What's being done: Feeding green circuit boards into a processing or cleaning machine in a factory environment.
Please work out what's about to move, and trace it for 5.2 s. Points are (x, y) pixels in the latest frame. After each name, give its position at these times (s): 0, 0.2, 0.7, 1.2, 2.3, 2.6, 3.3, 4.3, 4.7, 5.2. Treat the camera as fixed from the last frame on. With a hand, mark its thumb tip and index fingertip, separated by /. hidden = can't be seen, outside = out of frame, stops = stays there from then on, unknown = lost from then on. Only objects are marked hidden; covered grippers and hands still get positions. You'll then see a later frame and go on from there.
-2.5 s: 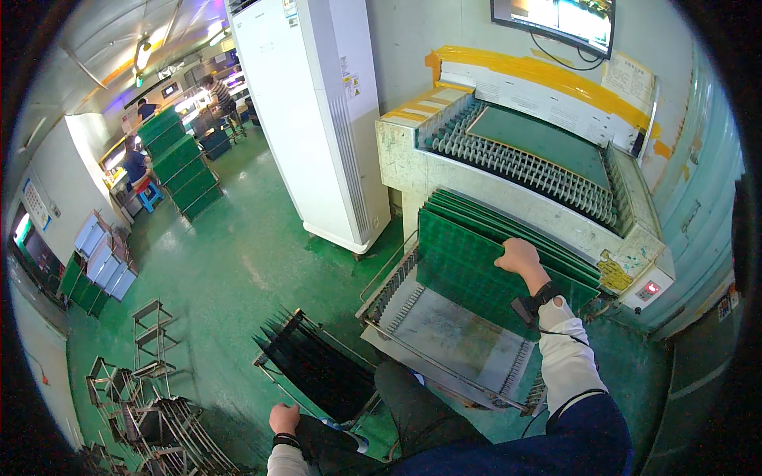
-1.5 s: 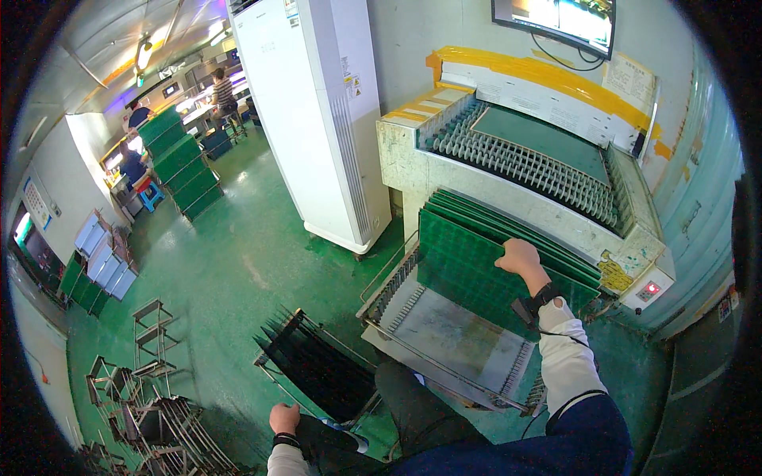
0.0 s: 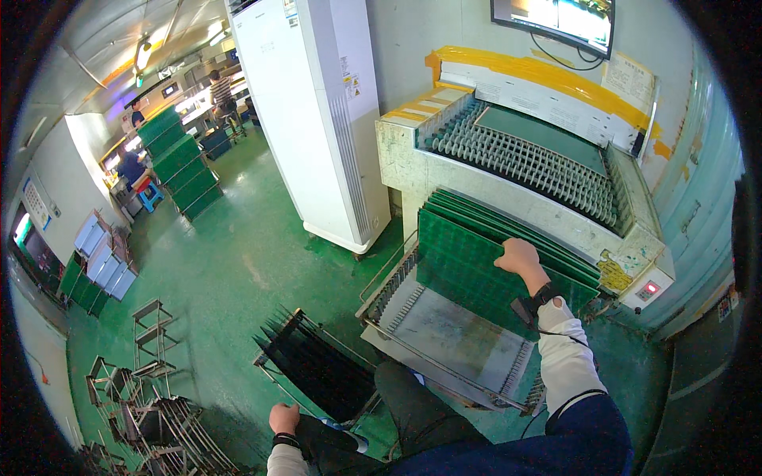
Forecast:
green circuit board: (477, 271) (478, 271) (478, 271) (478, 294) (550, 177) (539, 165) (564, 159) stops
right hand: (501, 263)/(507, 255) (502, 263)/(508, 254) (498, 265)/(507, 252) (495, 267)/(500, 249) (564, 183)/(561, 182) (542, 189)/(539, 190) (539, 195)/(536, 201) (533, 197)/(523, 206) (515, 233)/(516, 234) (512, 253)/(513, 245)

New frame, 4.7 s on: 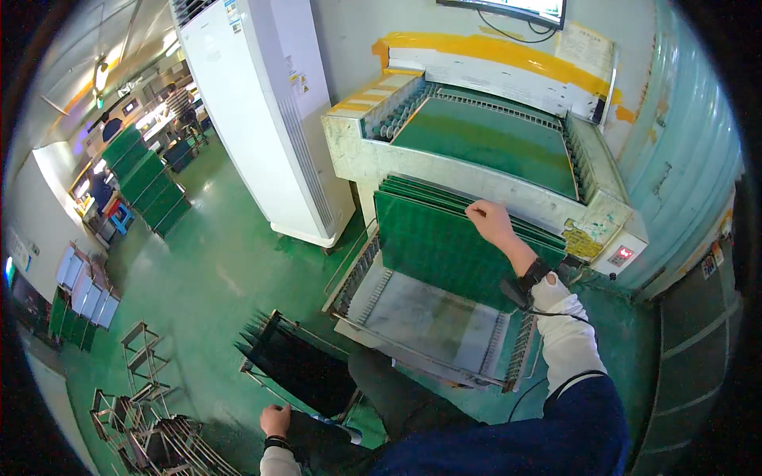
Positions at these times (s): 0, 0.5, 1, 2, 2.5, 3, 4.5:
right hand: (469, 211)/(471, 213) (469, 232)/(469, 224) (465, 237)/(471, 229) stops

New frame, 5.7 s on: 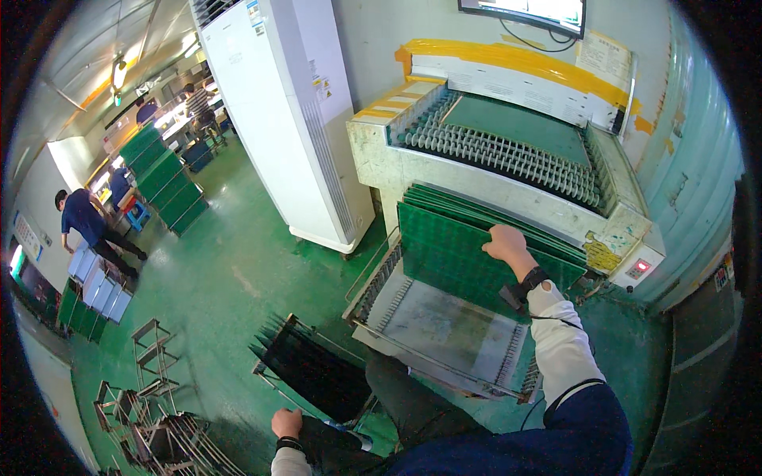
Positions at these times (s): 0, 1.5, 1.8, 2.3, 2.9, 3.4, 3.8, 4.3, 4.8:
green circuit board: (472, 258) (499, 184) (503, 181) (509, 176) (515, 172) (515, 169) (515, 165) (515, 162) (516, 149)
right hand: (487, 249)/(494, 239) (517, 216)/(516, 219) (515, 210)/(515, 214) (516, 204)/(514, 205) (516, 199)/(513, 201) (516, 195)/(513, 198) (516, 193)/(515, 197) (516, 191)/(514, 193) (515, 184)/(509, 192)

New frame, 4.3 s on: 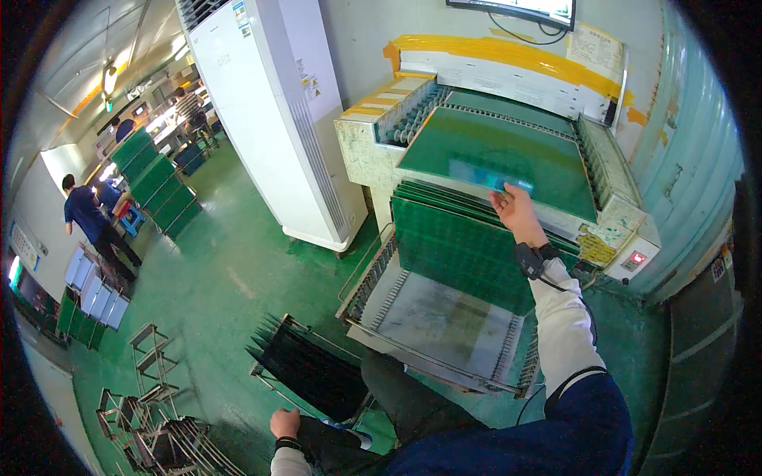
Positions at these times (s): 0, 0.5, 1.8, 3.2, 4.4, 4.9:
green circuit board: (501, 157) (498, 138) stops
right hand: (505, 185)/(504, 187) (504, 179)/(498, 186) (471, 232)/(477, 229) (481, 239)/(483, 234) stops

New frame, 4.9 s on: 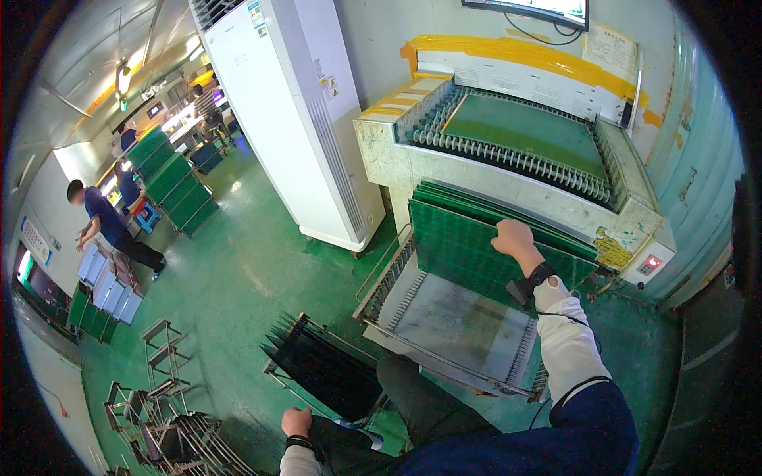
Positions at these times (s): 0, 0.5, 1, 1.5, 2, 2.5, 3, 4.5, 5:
green circuit board: (482, 253) (483, 254) (483, 253) (482, 253) (482, 253) hidden hidden (499, 187) (502, 147)

